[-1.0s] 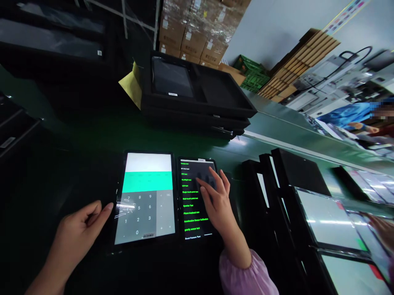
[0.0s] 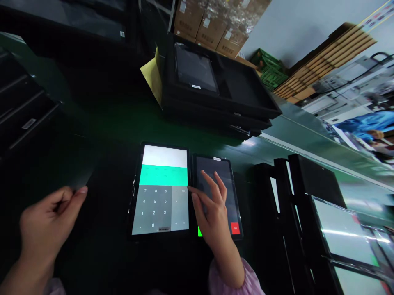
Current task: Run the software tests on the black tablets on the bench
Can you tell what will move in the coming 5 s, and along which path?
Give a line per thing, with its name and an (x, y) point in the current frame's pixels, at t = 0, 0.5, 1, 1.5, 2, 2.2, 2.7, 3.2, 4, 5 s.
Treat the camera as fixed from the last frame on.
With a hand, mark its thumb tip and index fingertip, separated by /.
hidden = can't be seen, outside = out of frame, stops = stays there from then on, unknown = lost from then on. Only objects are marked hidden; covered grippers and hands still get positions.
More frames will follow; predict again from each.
left hand: (84, 189)/(63, 216) (89, 194)/(68, 218) (121, 189)/(117, 173) (143, 185)/(127, 160) (140, 186)/(129, 161) (140, 186)/(129, 162) (137, 185)/(137, 170) (136, 186)/(137, 171) (132, 187)/(138, 171) (132, 188)/(136, 172)
right hand: (195, 195)/(187, 188) (186, 186)/(179, 178) (174, 198)/(165, 190) (176, 198)/(167, 188) (182, 186)/(175, 179) (183, 186)/(176, 179) (195, 190)/(185, 182) (179, 185)/(170, 176) (180, 196)/(171, 200) (182, 185)/(179, 177)

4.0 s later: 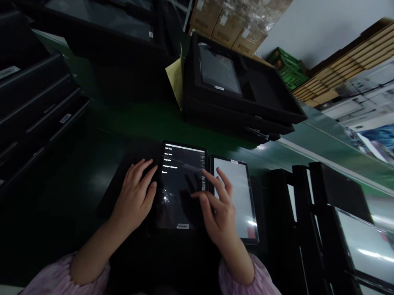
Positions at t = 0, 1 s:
right hand: (202, 193)/(192, 197) (204, 183)/(199, 175)

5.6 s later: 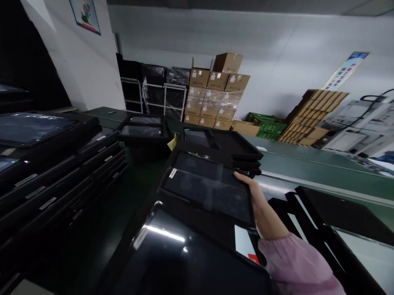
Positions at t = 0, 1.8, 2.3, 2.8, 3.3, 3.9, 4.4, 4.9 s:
black foam tray holding two tablets: hidden (193, 217) (212, 223) (211, 223) (211, 223) (211, 223) (210, 224) (215, 206)

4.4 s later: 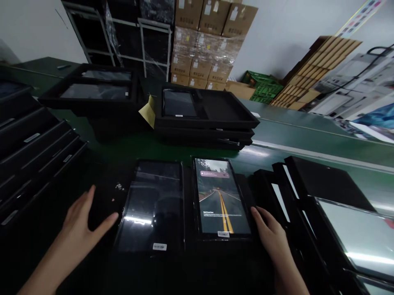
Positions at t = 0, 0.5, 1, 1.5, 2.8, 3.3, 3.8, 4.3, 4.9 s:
right hand: (254, 207)/(252, 207) (255, 220)/(251, 207) (252, 214)/(243, 202) (248, 222)/(235, 213) (245, 234)/(231, 225) (222, 235)/(210, 229) (240, 235)/(226, 227) (225, 233)/(215, 227) (236, 218)/(224, 212)

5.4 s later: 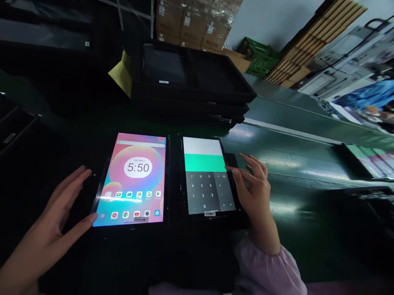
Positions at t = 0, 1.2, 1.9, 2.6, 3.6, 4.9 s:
right hand: (234, 171)/(225, 169) (206, 179)/(196, 177) (226, 165)/(217, 162) (188, 178)/(179, 172) (149, 181)/(143, 175) (152, 176)/(147, 168)

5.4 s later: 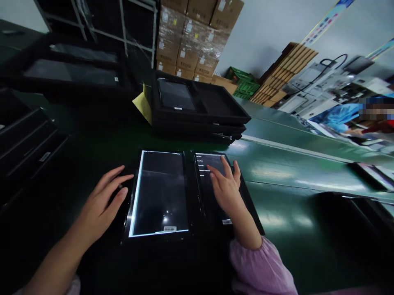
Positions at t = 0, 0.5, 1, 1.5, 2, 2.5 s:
left hand: (126, 187)/(133, 177) (144, 174)/(145, 164) (133, 169)/(136, 157) (136, 171)/(138, 162) (140, 175)/(138, 163) (140, 151)/(141, 142)
right hand: (215, 173)/(208, 166) (236, 182)/(229, 170) (230, 191)/(218, 186) (215, 201)/(203, 198) (237, 190)/(226, 188) (222, 168)/(214, 162)

